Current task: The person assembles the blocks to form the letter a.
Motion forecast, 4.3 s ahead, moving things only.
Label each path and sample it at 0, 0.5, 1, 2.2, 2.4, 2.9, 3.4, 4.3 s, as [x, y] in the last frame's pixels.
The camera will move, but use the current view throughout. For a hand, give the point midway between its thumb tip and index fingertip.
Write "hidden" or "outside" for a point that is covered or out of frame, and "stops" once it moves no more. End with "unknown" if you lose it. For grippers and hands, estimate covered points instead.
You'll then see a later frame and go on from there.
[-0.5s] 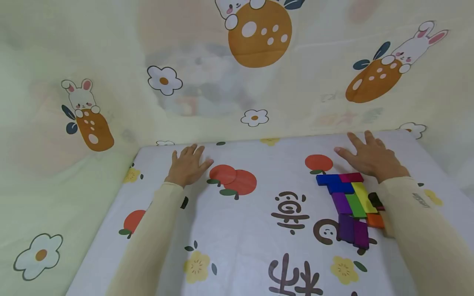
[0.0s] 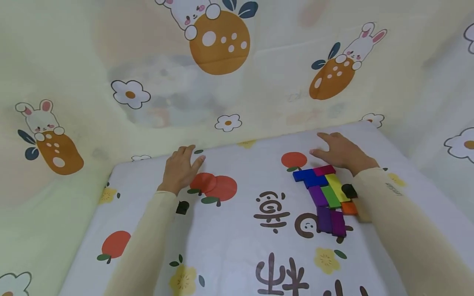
blue block: [304, 174] [304, 174] [304, 174] [303, 173] [303, 173] [293, 167] [280, 164] [244, 169]
magenta block: [324, 170] [324, 170] [324, 170] [322, 170] [321, 169] [318, 167] [309, 163] [269, 166]
left hand: [208, 152] [253, 156] [294, 168] [305, 175] [304, 175] [293, 169] [282, 165] [247, 169]
right hand: [319, 145] [331, 161] [333, 168] [329, 168] [328, 169] [326, 166] [317, 163] [277, 167]

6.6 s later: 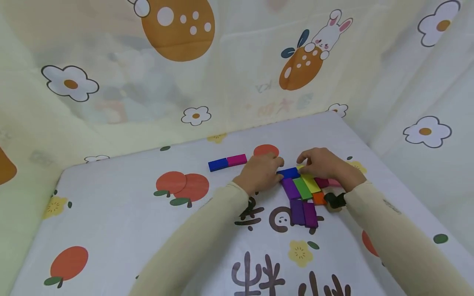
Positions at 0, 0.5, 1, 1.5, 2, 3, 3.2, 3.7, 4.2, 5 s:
blue block: [289, 173] [290, 173] [287, 178] [287, 178] [275, 179] [244, 183] [243, 181] stops
long yellow block: [310, 181] [309, 179] [307, 179] [306, 177] [303, 174] [259, 166] [256, 166] stops
left hand: [287, 171] [292, 172] [287, 178] [285, 180] [272, 180] [245, 182] [244, 181] [245, 180] stops
right hand: [304, 167] [307, 169] [303, 170] [303, 168] [298, 163] [260, 156] [257, 156] [257, 156] [257, 155] [260, 153]

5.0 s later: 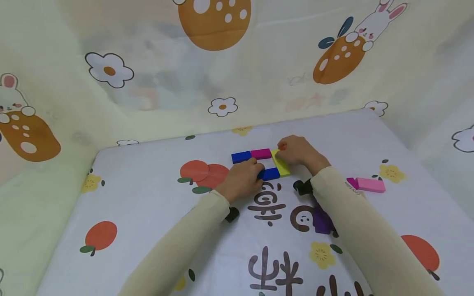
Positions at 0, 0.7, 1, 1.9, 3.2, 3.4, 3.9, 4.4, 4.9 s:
violet block: [317, 194] [317, 194] [320, 196] [319, 197] [246, 181] [247, 181] hidden hidden hidden
green block: [329, 192] [329, 192] [329, 192] [329, 192] [329, 195] [328, 192] [325, 191] [313, 190] [308, 192]
left hand: [270, 174] [300, 181] [326, 195] [321, 192] [250, 182] [251, 182] [266, 177] [267, 183] [268, 187]
right hand: [285, 150] [327, 172] [331, 175] [332, 175] [323, 183] [323, 183] [320, 182] [310, 181] [304, 184]

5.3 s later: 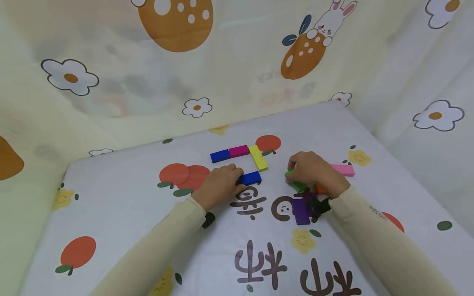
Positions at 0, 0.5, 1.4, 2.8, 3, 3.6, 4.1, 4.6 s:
small magenta block: hidden [322, 172] [321, 172] [298, 167] [285, 168] [273, 175] [269, 174] [266, 173]
right hand: [295, 176] [326, 167] [328, 169] [303, 169] [290, 170] [279, 176] [277, 174] [274, 173]

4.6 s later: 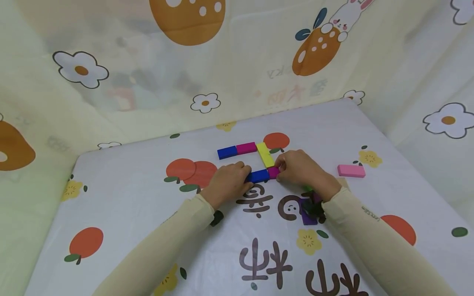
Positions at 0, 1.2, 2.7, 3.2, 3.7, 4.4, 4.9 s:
green block: [308, 189] [308, 189] [305, 179] [292, 180] [259, 197] [230, 208] [227, 205]
left hand: [258, 180] [258, 178] [256, 184] [248, 182] [268, 201] [238, 206] [235, 204]
right hand: [282, 172] [327, 184] [306, 177] [295, 178] [265, 195] [291, 196] [304, 201]

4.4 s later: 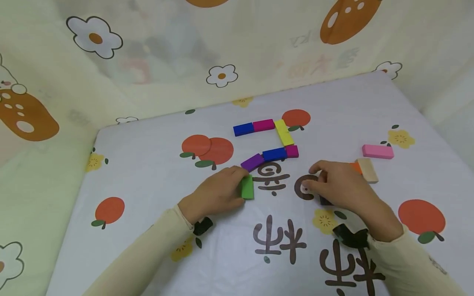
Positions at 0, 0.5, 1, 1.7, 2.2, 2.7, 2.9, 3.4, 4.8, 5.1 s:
green block: [247, 187] [244, 185] [246, 184] [245, 182] [245, 181] [245, 181] [245, 182] [245, 182] [244, 182] [243, 178]
dark purple block: [325, 198] [326, 191] [326, 190] [326, 191] [313, 199] [279, 202] [273, 200] [267, 199] stops
right hand: [311, 179] [325, 184] [327, 190] [329, 191] [314, 200] [281, 202] [274, 199] [268, 198] [340, 187] [344, 193]

